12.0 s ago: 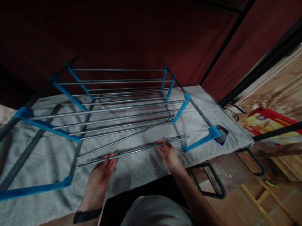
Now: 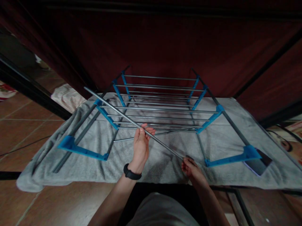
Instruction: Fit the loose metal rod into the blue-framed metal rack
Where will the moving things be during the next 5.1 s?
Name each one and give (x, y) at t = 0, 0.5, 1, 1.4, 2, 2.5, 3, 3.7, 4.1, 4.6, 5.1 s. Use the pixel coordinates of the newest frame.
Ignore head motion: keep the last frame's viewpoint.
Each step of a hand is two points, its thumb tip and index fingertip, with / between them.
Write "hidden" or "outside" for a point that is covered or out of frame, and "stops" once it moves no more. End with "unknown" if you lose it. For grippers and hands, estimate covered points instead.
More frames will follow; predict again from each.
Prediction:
silver metal rod: (144, 130) (144, 119) (151, 105) (151, 117) (153, 149) (154, 157) (164, 153) (166, 151) stops
left hand: (143, 126)/(146, 126) (160, 137)/(162, 136) (157, 140)/(158, 137) (148, 139)/(150, 137) (142, 159)/(140, 161) (142, 164)/(143, 163) (142, 158)/(145, 156) (136, 155)/(139, 154) (124, 154)/(127, 150) (126, 151)/(120, 148) (123, 150)/(123, 149)
right hand: (184, 159)/(184, 161) (174, 160)/(174, 164) (174, 160)/(172, 162) (178, 156)/(176, 157) (178, 153)/(176, 153) (185, 149)/(184, 148) (189, 151)/(190, 151) (191, 150)/(192, 151) (191, 150)/(191, 151) stops

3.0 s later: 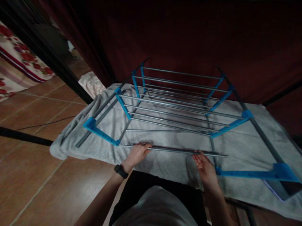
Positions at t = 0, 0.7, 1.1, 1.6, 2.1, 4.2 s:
left hand: (150, 150)/(152, 149) (144, 147)/(147, 146) (134, 143)/(136, 140) (136, 140)/(131, 137) (134, 139)/(133, 138) (144, 145)/(141, 145)
right hand: (199, 153)/(200, 154) (201, 153)/(201, 154) (201, 153)/(201, 154) (201, 154)/(201, 155) (201, 155)/(200, 155) (199, 160)/(200, 159)

